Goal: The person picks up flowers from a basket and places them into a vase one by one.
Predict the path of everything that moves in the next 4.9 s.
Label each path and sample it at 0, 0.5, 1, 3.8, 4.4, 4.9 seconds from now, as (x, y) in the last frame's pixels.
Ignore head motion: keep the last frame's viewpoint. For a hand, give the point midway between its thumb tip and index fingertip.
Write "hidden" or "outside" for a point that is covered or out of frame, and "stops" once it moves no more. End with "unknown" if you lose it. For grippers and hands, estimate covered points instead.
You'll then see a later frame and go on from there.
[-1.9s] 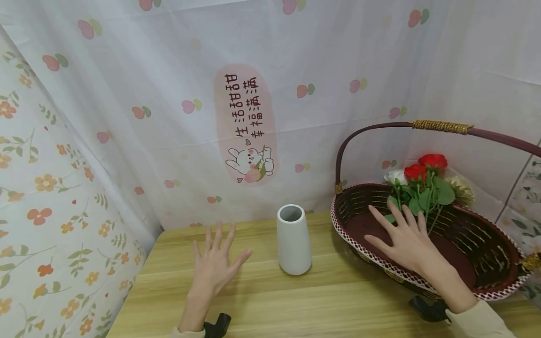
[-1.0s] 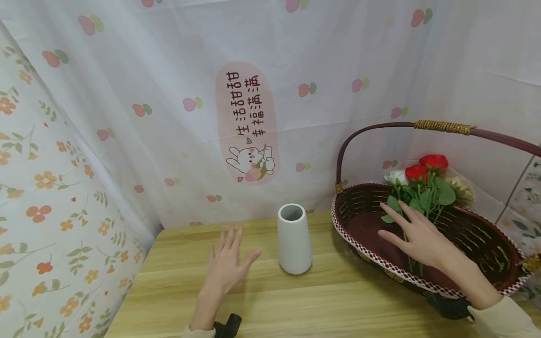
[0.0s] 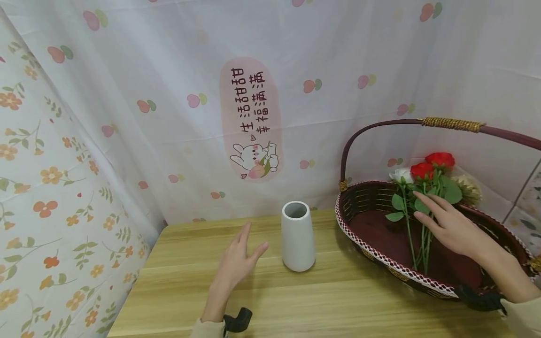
left hand: (261, 233) (267, 232) (272, 232) (298, 234) stops
right hand: (418, 202) (432, 197) (442, 196) unknown

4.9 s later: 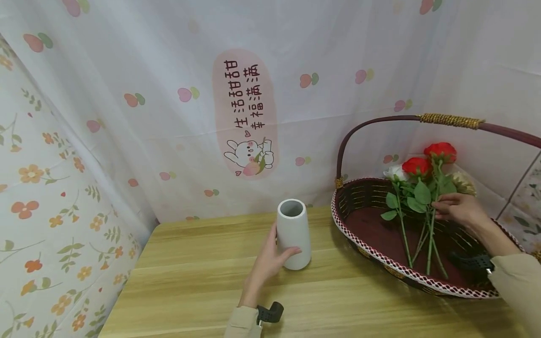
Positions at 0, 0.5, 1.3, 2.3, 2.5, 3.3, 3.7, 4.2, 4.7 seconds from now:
red rose with long stem: (437, 185) (442, 181) (445, 164) (422, 164) (416, 167) (390, 177) (376, 181) (363, 177) (347, 166)
right hand: (442, 201) (446, 194) (444, 178) (423, 178) (418, 182) (392, 197) (379, 203) (367, 203) (352, 188)

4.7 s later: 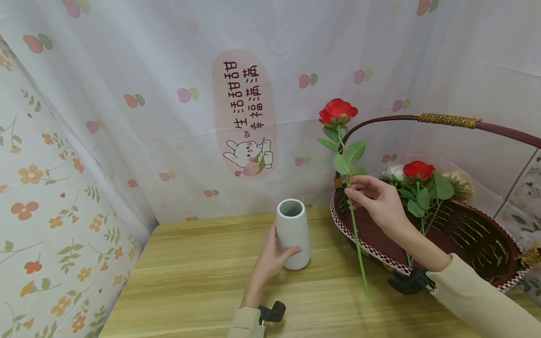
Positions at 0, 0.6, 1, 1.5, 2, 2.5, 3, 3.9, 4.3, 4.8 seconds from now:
red rose with long stem: (346, 165) (329, 147) (323, 139) (312, 125) (297, 109) (278, 97) (272, 94) (272, 123) (272, 132) (273, 144)
right hand: (352, 187) (337, 168) (330, 159) (318, 146) (302, 133) (284, 125) (276, 124) (279, 146) (279, 155) (282, 166)

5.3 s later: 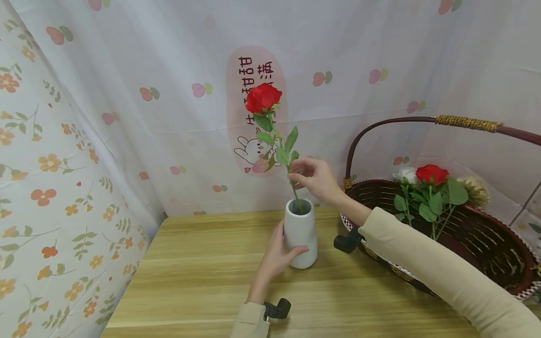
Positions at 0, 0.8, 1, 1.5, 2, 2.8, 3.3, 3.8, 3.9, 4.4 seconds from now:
red rose with long stem: (283, 153) (285, 168) (283, 170) stops
right hand: (292, 173) (294, 192) (293, 194) (293, 199) (294, 199) (297, 197) (305, 193) (318, 193) (324, 192) (354, 188)

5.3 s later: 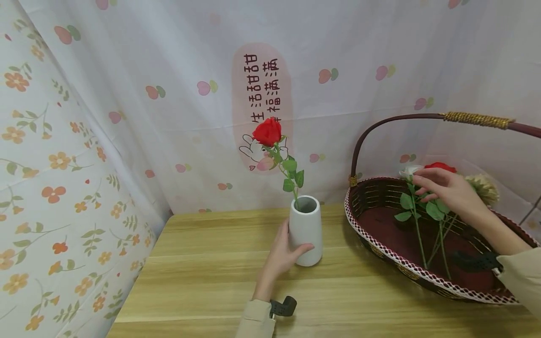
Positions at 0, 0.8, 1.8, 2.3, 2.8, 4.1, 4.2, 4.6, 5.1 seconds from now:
red rose with long stem: (440, 206) (440, 206) (440, 206) (440, 203) (440, 201) (439, 177) (439, 177) (428, 178) (406, 186)
right hand: (421, 177) (454, 186) (451, 213) unknown

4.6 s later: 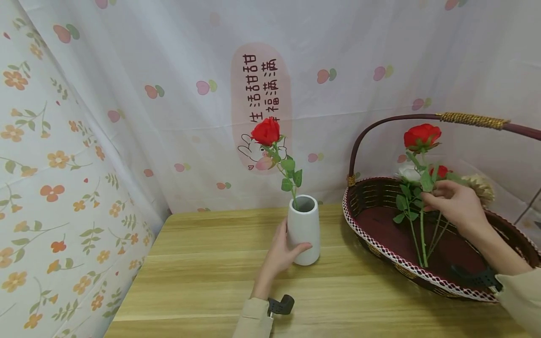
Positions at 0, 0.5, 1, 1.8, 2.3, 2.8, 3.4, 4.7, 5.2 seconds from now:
red rose with long stem: (423, 177) (403, 185) (384, 186) (351, 170) (344, 159) (330, 140) (325, 121) (308, 149) (305, 160)
right hand: (430, 189) (410, 197) (392, 203) (358, 192) (348, 177) (333, 159) (327, 139) (313, 168) (311, 178)

